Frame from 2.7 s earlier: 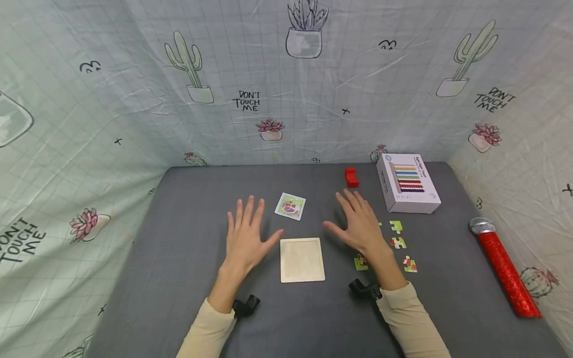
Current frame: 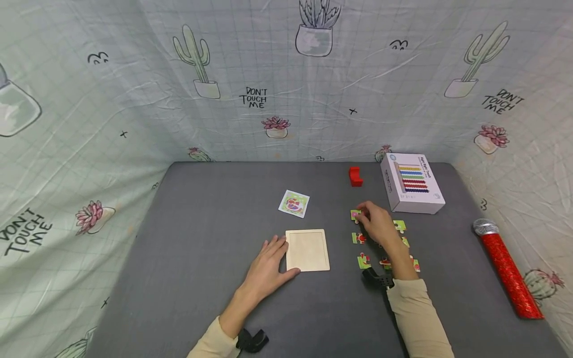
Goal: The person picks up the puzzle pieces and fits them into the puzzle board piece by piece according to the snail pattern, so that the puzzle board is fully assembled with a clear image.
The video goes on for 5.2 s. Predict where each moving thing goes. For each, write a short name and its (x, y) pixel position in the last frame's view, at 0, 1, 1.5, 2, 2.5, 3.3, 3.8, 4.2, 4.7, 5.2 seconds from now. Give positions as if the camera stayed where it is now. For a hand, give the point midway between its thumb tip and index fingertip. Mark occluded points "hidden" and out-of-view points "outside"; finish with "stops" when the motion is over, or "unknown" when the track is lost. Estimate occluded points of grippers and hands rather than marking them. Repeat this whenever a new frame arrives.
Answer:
green corner puzzle piece with pink flower: (356, 216) (314, 227) (299, 237) stops
right hand: (355, 213) (312, 225) (297, 235) (294, 237) (295, 239) (299, 237) (320, 228) (339, 222) (365, 218) (379, 219)

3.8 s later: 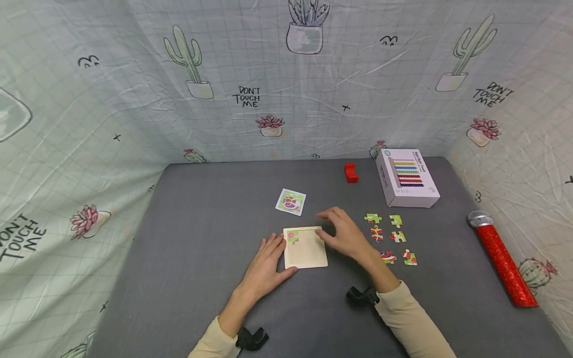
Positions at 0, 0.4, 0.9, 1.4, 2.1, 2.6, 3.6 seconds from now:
green edge puzzle piece: (372, 218) (372, 218) (372, 218) (372, 218) (373, 217) (373, 217) (349, 213)
right hand: (316, 225) (335, 219) (361, 214) (375, 215) (376, 216) (377, 216) (355, 214)

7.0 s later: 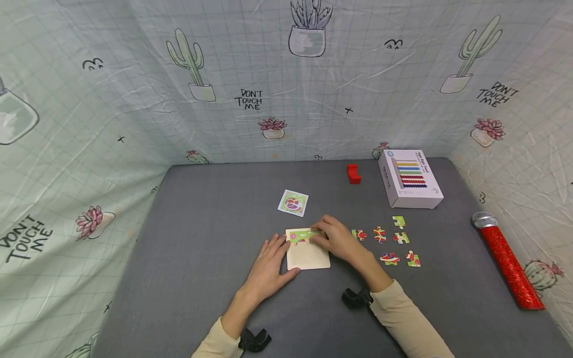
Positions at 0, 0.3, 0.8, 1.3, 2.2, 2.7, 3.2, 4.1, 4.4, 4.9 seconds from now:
green corner puzzle piece: (398, 222) (398, 222) (398, 222) (398, 222) (398, 222) (398, 220) (400, 220) (389, 217) (376, 216) (349, 218)
right hand: (309, 235) (320, 231) (347, 223) (376, 218) (400, 218) (398, 220) (400, 220) (393, 213) (380, 212) (351, 215)

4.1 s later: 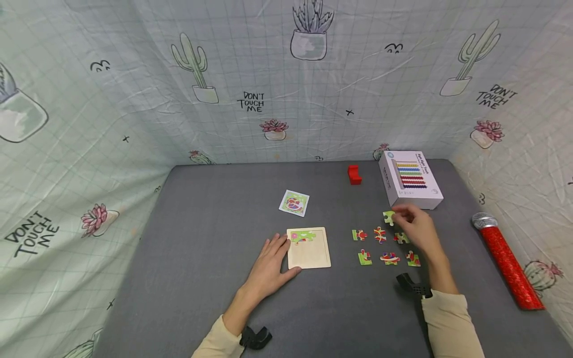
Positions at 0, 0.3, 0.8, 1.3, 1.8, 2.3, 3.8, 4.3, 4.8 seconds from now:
green corner puzzle piece: (389, 217) (376, 215) (350, 218) (327, 228) (318, 233) stops
right hand: (393, 213) (380, 212) (351, 215) (328, 226) (319, 231) (317, 234) (316, 234) (333, 232) (351, 231)

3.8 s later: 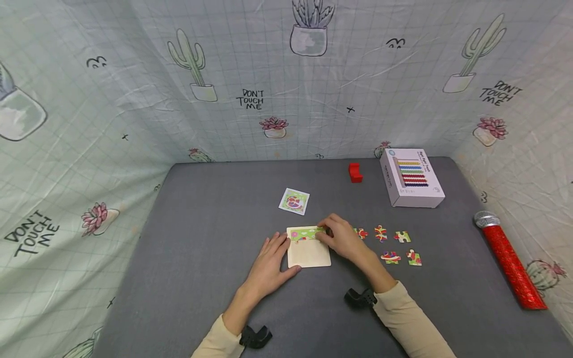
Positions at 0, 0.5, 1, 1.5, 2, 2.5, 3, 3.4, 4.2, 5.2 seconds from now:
green and red edge puzzle piece: (362, 233) (362, 233) (362, 233) (362, 233) (360, 233) (361, 232) (349, 222) (332, 224) (302, 241) (299, 245)
right hand: (316, 233) (333, 231) (351, 230) (361, 233) (361, 234) (362, 231) (352, 224) (334, 226) (305, 240) (298, 247)

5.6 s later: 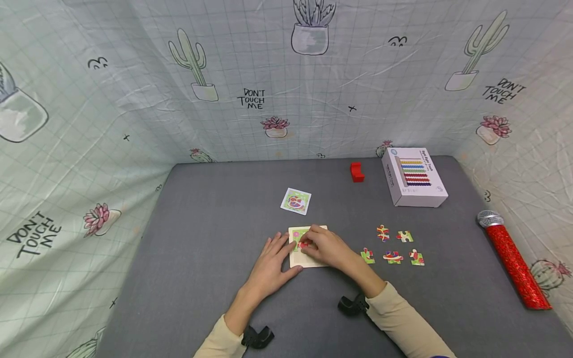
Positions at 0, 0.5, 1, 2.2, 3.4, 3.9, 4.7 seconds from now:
red patterned center puzzle piece: (383, 232) (383, 232) (383, 232) (383, 232) (383, 230) (381, 229) (356, 226)
right hand: (300, 247) (300, 247) (318, 240) (377, 231) (381, 231) (383, 226) (360, 227)

